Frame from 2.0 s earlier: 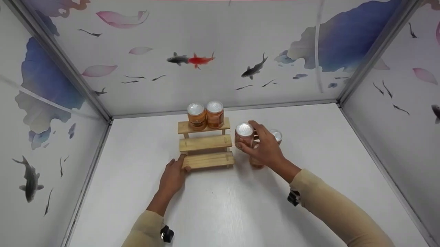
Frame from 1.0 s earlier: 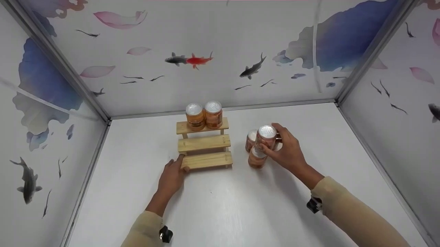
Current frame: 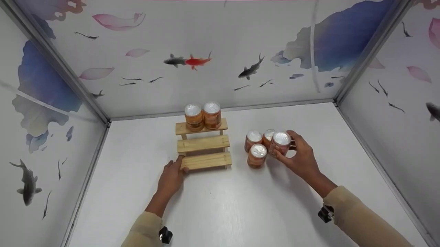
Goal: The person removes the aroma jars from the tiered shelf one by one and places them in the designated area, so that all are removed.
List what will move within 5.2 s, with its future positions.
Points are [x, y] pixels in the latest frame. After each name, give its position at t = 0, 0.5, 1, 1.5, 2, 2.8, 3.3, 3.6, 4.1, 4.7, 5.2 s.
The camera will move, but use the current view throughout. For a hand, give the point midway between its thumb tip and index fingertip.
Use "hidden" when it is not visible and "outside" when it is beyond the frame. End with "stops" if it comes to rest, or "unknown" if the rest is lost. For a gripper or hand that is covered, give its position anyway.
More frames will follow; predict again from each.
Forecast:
orange aroma jar with silver lid: [280, 143] [279, 152] [276, 154] stops
right hand: [282, 143] [280, 152] [278, 154] [278, 154] [278, 154] [277, 155] [277, 154] [277, 155] [278, 155] [281, 150] [275, 135]

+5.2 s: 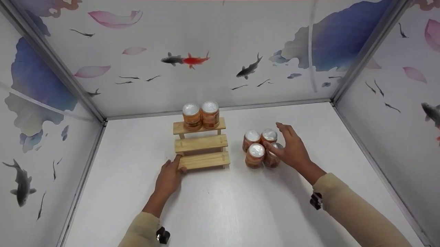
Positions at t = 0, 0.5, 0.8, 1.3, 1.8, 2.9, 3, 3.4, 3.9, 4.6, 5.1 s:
orange aroma jar with silver lid: [210, 115] [210, 115] [210, 115] [210, 115] [210, 115] [210, 114] [210, 114] [215, 115] [230, 117] [248, 118] [263, 119]
right hand: [273, 135] [254, 126] [242, 122] [228, 118] [218, 113] [214, 112] [214, 113] [219, 114] [231, 115] [251, 116] [265, 118]

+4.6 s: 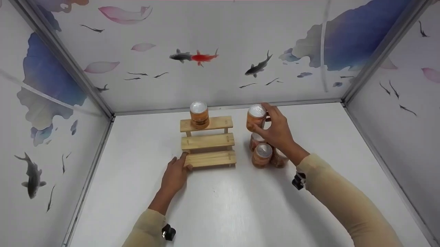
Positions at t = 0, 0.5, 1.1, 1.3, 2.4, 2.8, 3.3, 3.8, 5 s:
orange aroma jar with silver lid: [256, 117] [271, 119] [285, 121] [289, 121] [295, 133] [294, 135] stops
right hand: [259, 115] [273, 118] [288, 119] [292, 119] [297, 132] [296, 135] [295, 135] [295, 137] [291, 127]

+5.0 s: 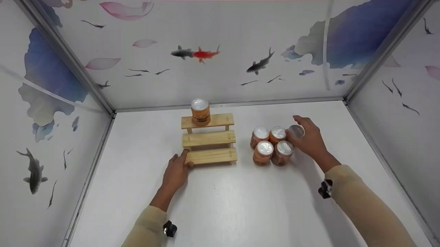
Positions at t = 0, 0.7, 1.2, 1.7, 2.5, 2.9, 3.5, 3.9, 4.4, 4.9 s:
right hand: [292, 125] [270, 117] [250, 116] [236, 117] [223, 117] [216, 117] [210, 113] [207, 111] stops

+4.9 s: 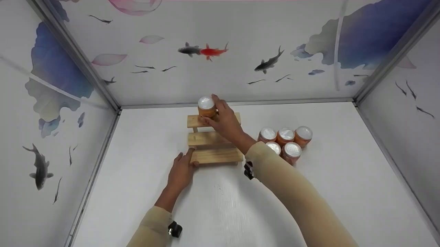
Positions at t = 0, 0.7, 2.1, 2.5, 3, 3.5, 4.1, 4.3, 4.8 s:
orange aroma jar with silver lid: [207, 109] [208, 109] [230, 112] [243, 114] [259, 118] [277, 124] [294, 131] [298, 133] [307, 136]
right hand: [212, 108] [212, 108] [233, 111] [245, 112] [261, 117] [279, 123] [297, 130] [301, 131] [309, 135]

